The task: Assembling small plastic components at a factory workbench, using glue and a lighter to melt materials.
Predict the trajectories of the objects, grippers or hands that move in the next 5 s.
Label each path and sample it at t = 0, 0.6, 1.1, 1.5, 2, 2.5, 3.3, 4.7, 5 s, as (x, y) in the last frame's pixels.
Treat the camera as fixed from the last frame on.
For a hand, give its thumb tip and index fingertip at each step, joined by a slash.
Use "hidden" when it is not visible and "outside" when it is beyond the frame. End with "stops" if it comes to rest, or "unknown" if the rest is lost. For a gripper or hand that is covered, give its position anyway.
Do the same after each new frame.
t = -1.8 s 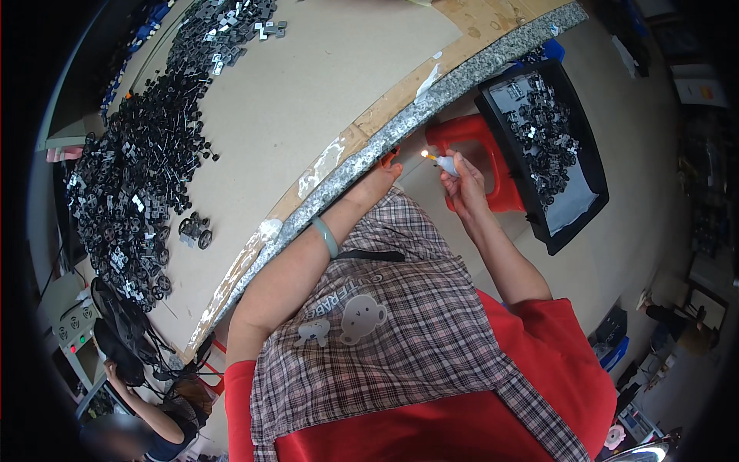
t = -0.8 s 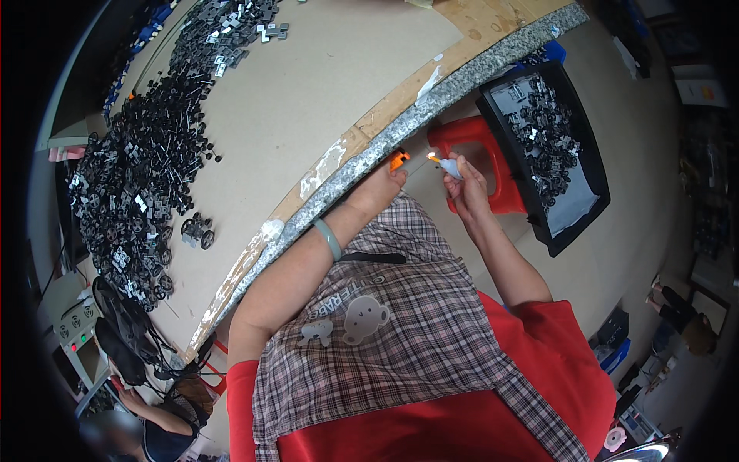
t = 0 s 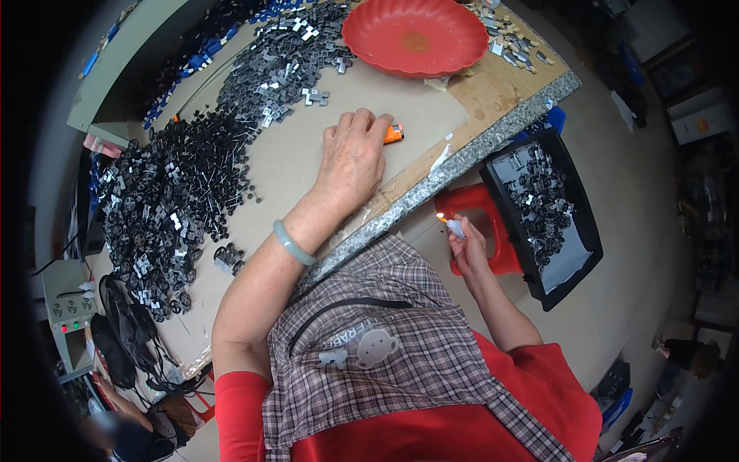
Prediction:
white glue bottle with yellow nozzle: (455, 228) (456, 226) (460, 229) (454, 229) (460, 229) (462, 224) (499, 198) (444, 186) (440, 187)
crumpled stained white tissue: (436, 82) (436, 82) (436, 82) (436, 82) (436, 82) (438, 74) (405, 88) (390, 185) (383, 179)
left hand: (374, 150)/(387, 123) (401, 140)/(413, 121) (430, 110)/(441, 92) (417, 91)/(425, 77) (432, 104)/(441, 86) (416, 93)/(423, 82) (395, 95)/(394, 83) (382, 187)/(370, 167) (375, 185)/(360, 165)
right hand: (466, 216)/(455, 215) (467, 215)/(455, 213) (471, 221)/(460, 218) (466, 220)/(457, 216) (470, 221)/(460, 217) (474, 215)/(462, 212) (516, 189)/(498, 179) (452, 180)/(451, 156) (446, 181)/(445, 157)

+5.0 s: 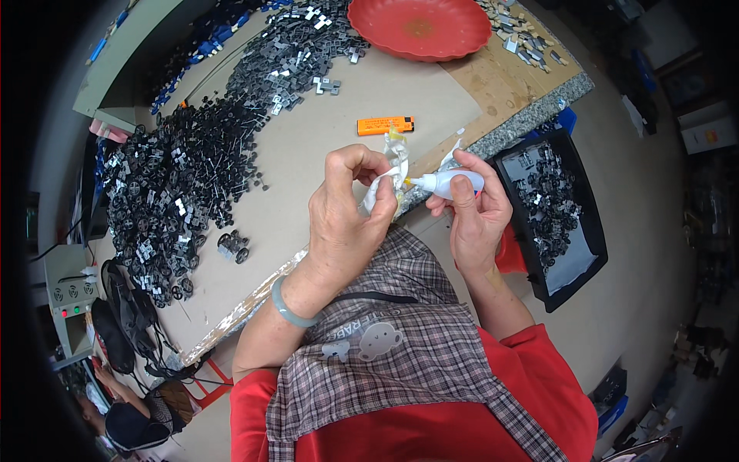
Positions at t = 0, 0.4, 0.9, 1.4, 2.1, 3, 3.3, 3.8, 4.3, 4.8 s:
white glue bottle with yellow nozzle: (449, 184) (461, 180) (448, 179) (443, 180) (434, 187) (502, 92) (500, 83) (396, 134) (302, 209) (283, 218)
crumpled stained white tissue: (391, 173) (349, 162) (385, 180) (357, 154) (375, 161) (469, 98) (449, 83) (422, 94) stops
gray toy chassis with black wheels: (233, 246) (233, 246) (233, 246) (233, 246) (233, 246) (233, 246) (233, 246) (233, 246) (246, 248) (255, 238)
left hand: (384, 179)/(369, 158) (346, 164)/(326, 138) (379, 183)/(371, 149) (354, 162)/(349, 145) (363, 165)/(353, 137) (315, 203)/(323, 192) (180, 244)/(184, 234) (252, 260)/(222, 231) (269, 258)/(225, 230) (269, 250)/(229, 222)
right hand: (456, 178)/(456, 153) (474, 171)/(470, 150) (458, 169)/(451, 150) (461, 165)/(440, 156) (452, 170)/(425, 167) (499, 100)/(499, 82) (489, 84)/(489, 70) (390, 147)/(386, 116) (288, 224)/(288, 201) (269, 238)/(268, 222)

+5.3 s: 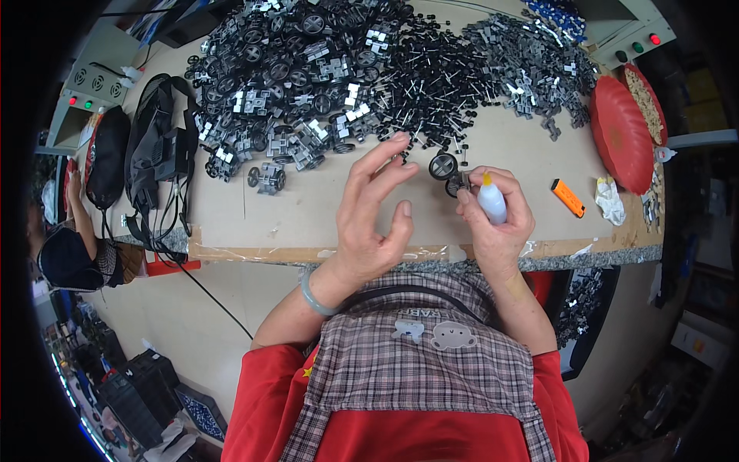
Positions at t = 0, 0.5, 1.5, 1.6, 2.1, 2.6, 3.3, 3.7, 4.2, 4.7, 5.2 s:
white glue bottle with yellow nozzle: (492, 201) (439, 222) (378, 238) (376, 238) (447, 204) (422, 196) (435, 203) (440, 211) (443, 219) (466, 212) (489, 217)
gray toy chassis with black wheels: (453, 176) (416, 177) (266, 166) (263, 170) (350, 209) (365, 202) (388, 225) (400, 232) (407, 242) (403, 235) (398, 235)
gray toy chassis with black wheels: (268, 178) (268, 178) hidden hidden (304, 190) (311, 192) (322, 197) stops
small axle with two black wheels: (352, 215) (352, 215) (352, 215) (352, 215) (392, 197) (363, 185) (391, 207) (403, 217) (410, 230) (401, 220) (398, 219)
left hand: (405, 203)/(419, 163) (387, 178)/(413, 156) (237, 174)/(260, 144) (235, 177)/(255, 146) (312, 199)/(347, 174) (336, 193)/(366, 168) (361, 215)/(388, 194) (381, 211)/(407, 201) (395, 223)/(413, 211) (381, 219)/(401, 212) (376, 217)/(396, 209)
right hand: (460, 192)/(475, 175) (425, 206)/(434, 188) (371, 237)/(369, 223) (374, 237)/(367, 222) (412, 205)/(423, 186) (390, 197)/(397, 179) (408, 217)/(409, 192) (414, 221)/(419, 197) (424, 227)/(422, 205) (460, 223)/(461, 185) (481, 222)/(494, 188)

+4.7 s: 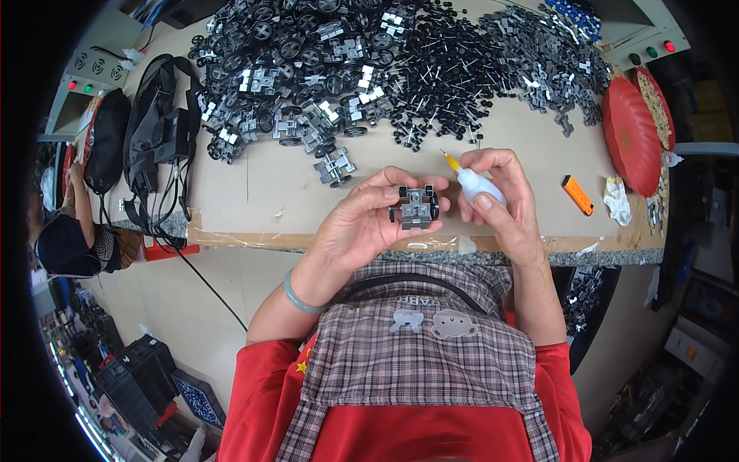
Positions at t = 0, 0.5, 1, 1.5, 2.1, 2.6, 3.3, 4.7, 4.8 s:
white glue bottle with yellow nozzle: (479, 187) (501, 193) (503, 211) (492, 213) (488, 216) (499, 218) (476, 220) (520, 200) (516, 189)
right hand: (473, 197)/(474, 160) (493, 198)/(506, 165) (499, 219)/(520, 174) (473, 224)/(507, 179) (465, 227)/(504, 182) (487, 229)/(515, 184) (460, 231)/(488, 188) (504, 208)/(529, 179) (494, 196)/(513, 171)

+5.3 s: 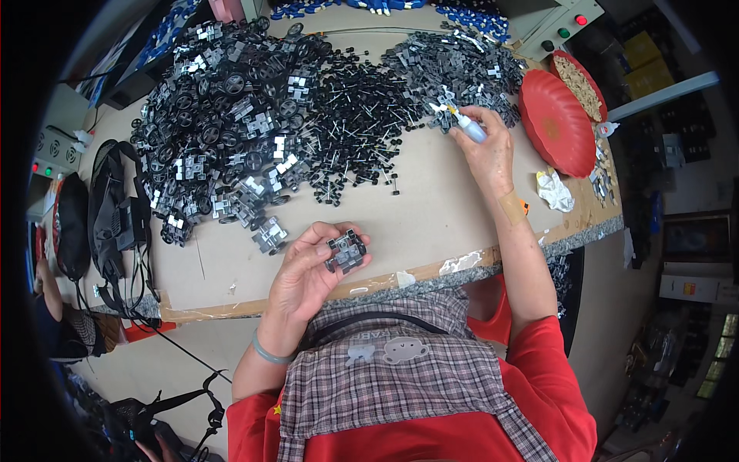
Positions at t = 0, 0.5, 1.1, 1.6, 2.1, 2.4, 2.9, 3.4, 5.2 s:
white glue bottle with yellow nozzle: (470, 127) (476, 127) (457, 177) (451, 195) (420, 253) (420, 255) (407, 272) (415, 236) (449, 178)
gray toy chassis with black wheels: (345, 251) (348, 252) (347, 255) (358, 256) (371, 252) (373, 255) (369, 247) (376, 243) (410, 175)
small axle with two black wheels: (342, 239) (344, 241) (344, 241) (358, 241) hidden hidden hidden hidden hidden
small gray plastic cover plate: hidden (457, 134) (436, 175) (431, 187) (385, 245) (385, 248) (379, 240) hidden hidden
left hand: (327, 245)/(336, 236) (333, 247)/(339, 238) (329, 247)/(339, 237) (341, 245)/(352, 238) (359, 244)/(362, 238) (364, 246)/(368, 239) (357, 234)/(366, 231) (373, 250)/(379, 237) (274, 238)/(269, 211)
right hand: (455, 131)/(465, 113) (461, 127)/(466, 124) (448, 178)/(446, 162) (439, 196)/(429, 178) (398, 260)/(389, 240) (396, 257)/(389, 242) (392, 267)/(379, 237) (387, 250)/(390, 236) (420, 188)/(419, 174)

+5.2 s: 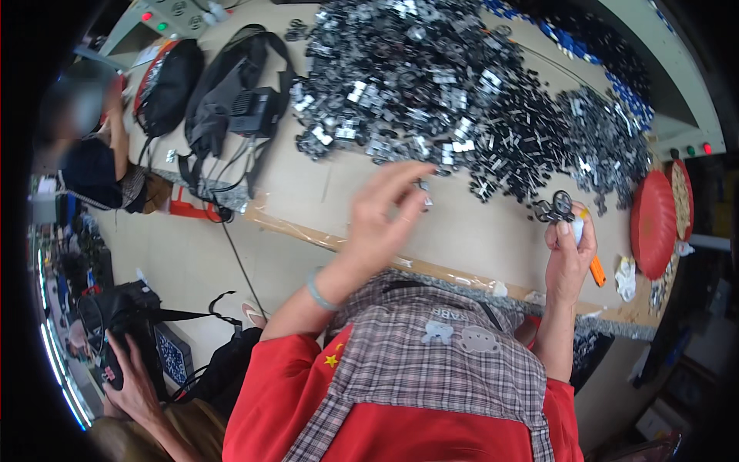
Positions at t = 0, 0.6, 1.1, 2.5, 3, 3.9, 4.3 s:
white glue bottle with yellow nozzle: (577, 226) (527, 247) (500, 262) (632, 248) (518, 280) (538, 264) (534, 226)
gray toy chassis with black wheels: (554, 209) (494, 265) (483, 279) (648, 224) stops
gray toy chassis with black wheels: (423, 195) (420, 197) (440, 195) (493, 246) (488, 255) (479, 255) (480, 252)
left hand: (429, 198)/(436, 174) (408, 214)/(422, 197) (419, 201)/(426, 192) (474, 232)/(471, 239) (468, 239)/(475, 245) (468, 238)/(476, 242) (467, 238)/(479, 235)
right hand: (554, 222)/(557, 210) (510, 249)/(519, 236) (481, 267)/(492, 246) (615, 238)/(625, 225) (488, 282)/(503, 245) (511, 254)/(526, 234) (530, 223)/(534, 214)

